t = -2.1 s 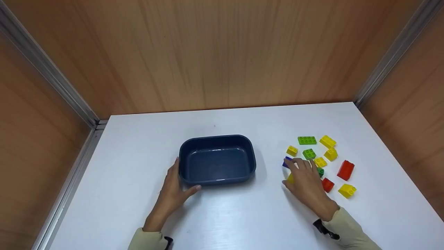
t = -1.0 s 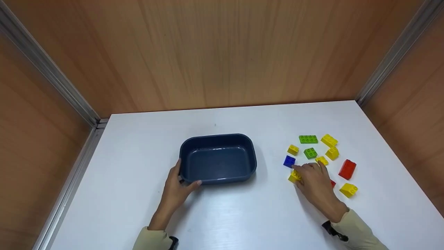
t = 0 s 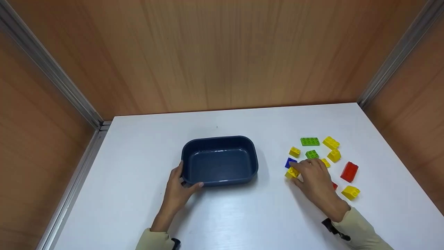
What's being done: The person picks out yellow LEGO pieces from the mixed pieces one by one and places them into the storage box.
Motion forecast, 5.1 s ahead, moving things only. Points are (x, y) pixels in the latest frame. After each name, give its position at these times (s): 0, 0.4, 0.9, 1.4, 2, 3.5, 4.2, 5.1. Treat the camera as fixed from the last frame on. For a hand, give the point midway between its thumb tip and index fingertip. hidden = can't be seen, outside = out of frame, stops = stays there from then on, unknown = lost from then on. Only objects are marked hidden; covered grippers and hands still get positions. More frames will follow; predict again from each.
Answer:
tall yellow square LEGO brick: (292, 174) (286, 168) (277, 162) (269, 160) (255, 157) (233, 153) (225, 152) (216, 153)
right hand: (288, 173) (282, 168) (273, 161) (263, 159) (250, 157) (227, 153) (219, 152) (210, 154)

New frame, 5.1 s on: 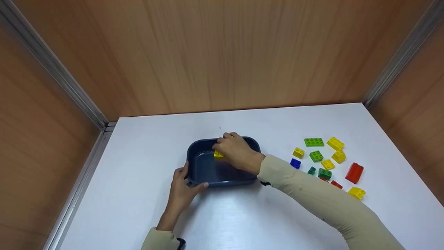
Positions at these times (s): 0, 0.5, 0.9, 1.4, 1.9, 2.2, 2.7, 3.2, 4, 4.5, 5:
tall yellow square LEGO brick: (219, 154) (215, 154) (213, 156) (210, 157) stops
right hand: (213, 155) (209, 154) (207, 155) (205, 156) (203, 157) (202, 159) (201, 160) (201, 159) (202, 159) (209, 159) (218, 159)

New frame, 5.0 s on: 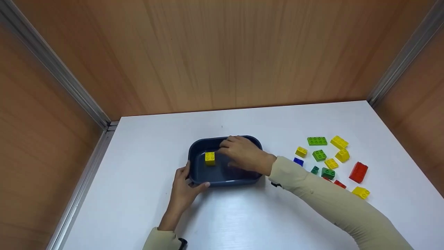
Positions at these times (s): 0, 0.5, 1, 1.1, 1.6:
right hand: (219, 159) (229, 158) (242, 154) (244, 153) (261, 148)

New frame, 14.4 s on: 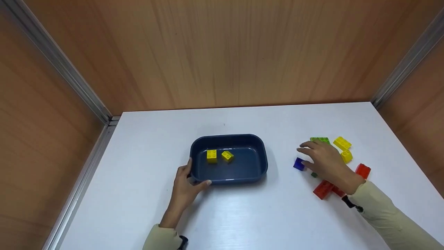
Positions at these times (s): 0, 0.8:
right hand: (297, 157) (319, 163)

